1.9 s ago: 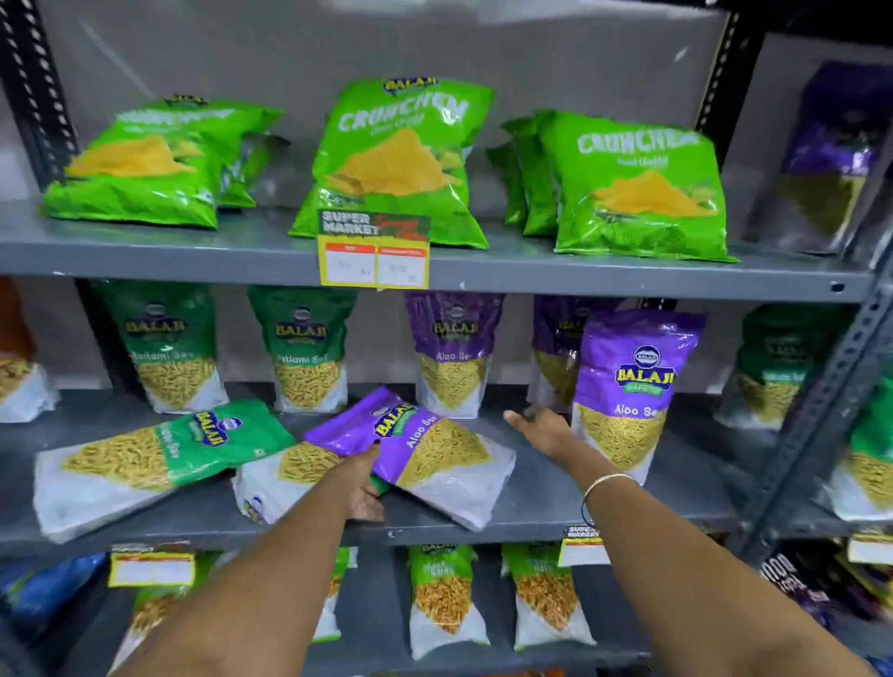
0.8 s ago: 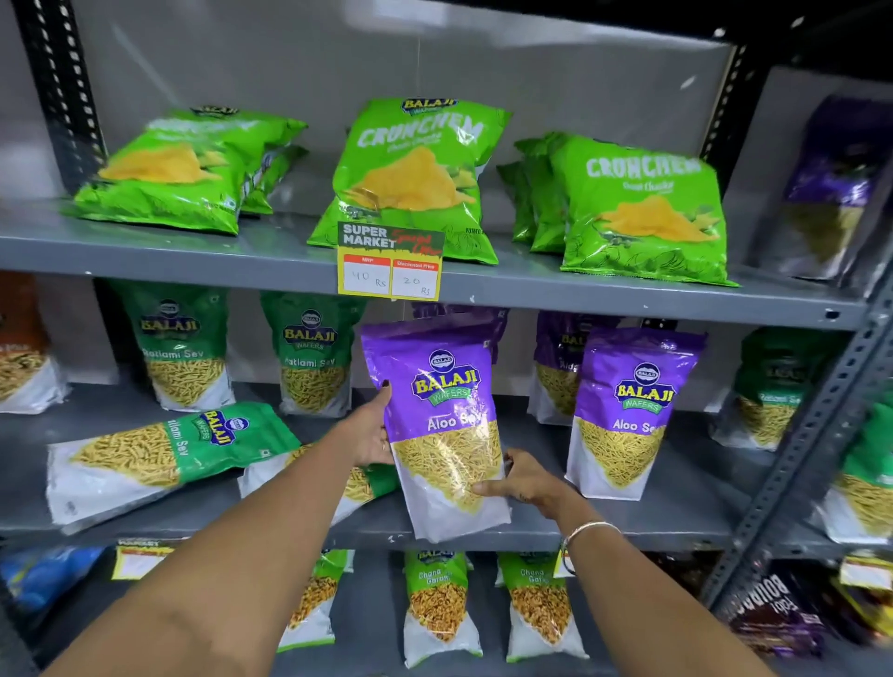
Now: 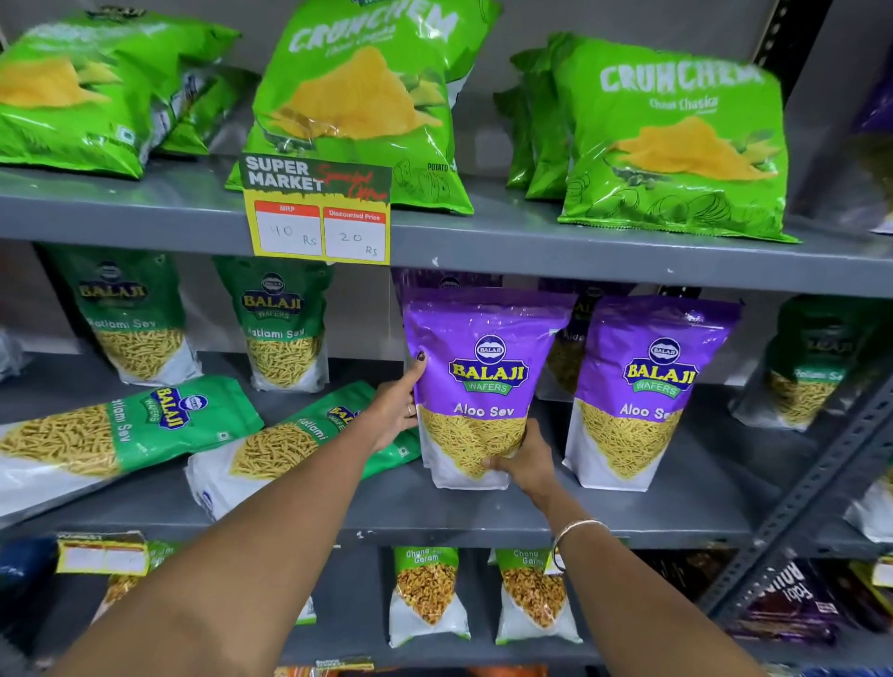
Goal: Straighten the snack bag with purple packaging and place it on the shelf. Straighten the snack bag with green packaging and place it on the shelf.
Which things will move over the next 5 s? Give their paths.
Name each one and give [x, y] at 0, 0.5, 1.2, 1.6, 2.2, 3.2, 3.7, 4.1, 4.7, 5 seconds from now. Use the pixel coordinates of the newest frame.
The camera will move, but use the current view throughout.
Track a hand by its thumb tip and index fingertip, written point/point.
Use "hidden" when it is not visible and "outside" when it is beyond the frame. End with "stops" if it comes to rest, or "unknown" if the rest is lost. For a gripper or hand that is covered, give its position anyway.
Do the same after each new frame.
green Ratlami Sev snack bag: [300, 447] [300, 447] [247, 460] [215, 455] [159, 438] [264, 388] [270, 383] stops
green Ratlami Sev snack bag: [105, 440] [105, 440] [105, 440] [105, 440] [105, 440] [105, 440] [108, 435] [105, 443] [60, 438] outside
left hand: [426, 358]/[437, 378] [376, 375]/[370, 381] [240, 443]/[243, 458] [216, 482]/[212, 477] [178, 538]/[200, 487] [256, 475]/[249, 429] [119, 445]/[116, 411] [25, 416]/[24, 412] outside outside
right hand: [481, 467]/[512, 436] [493, 477]/[502, 480] [347, 448]/[358, 457] [321, 446]/[323, 446] [259, 428]/[274, 413] [310, 403]/[330, 385] [293, 476]/[287, 473] [130, 442]/[138, 460] [114, 430]/[110, 424] [42, 395]/[50, 382]

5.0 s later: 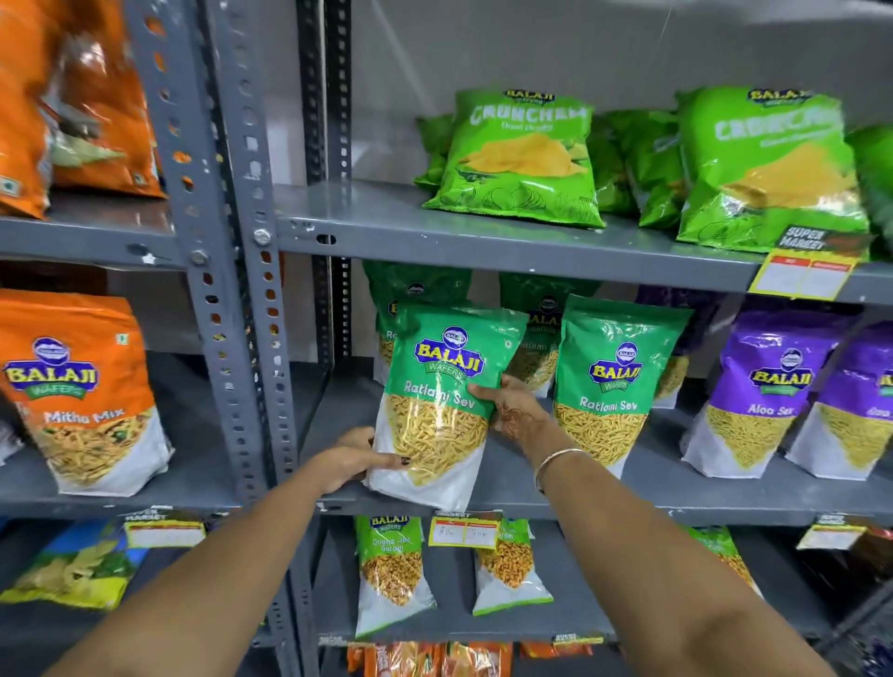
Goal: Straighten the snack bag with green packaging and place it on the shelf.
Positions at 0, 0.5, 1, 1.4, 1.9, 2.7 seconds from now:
green Ratlami Sev snack bag: [444, 405] [449, 372] [437, 381] [430, 382] [408, 379] [408, 379]
left hand: [405, 471]/[404, 452] [421, 444]/[402, 416] [426, 451]/[395, 421] [403, 458]/[391, 437] [391, 382]/[362, 378] [499, 368]/[470, 325]
right hand: [464, 395]/[473, 385] [471, 375]/[480, 360] [458, 395]/[467, 373] [434, 453]/[449, 427] [435, 400]/[444, 387] [568, 468]/[571, 468]

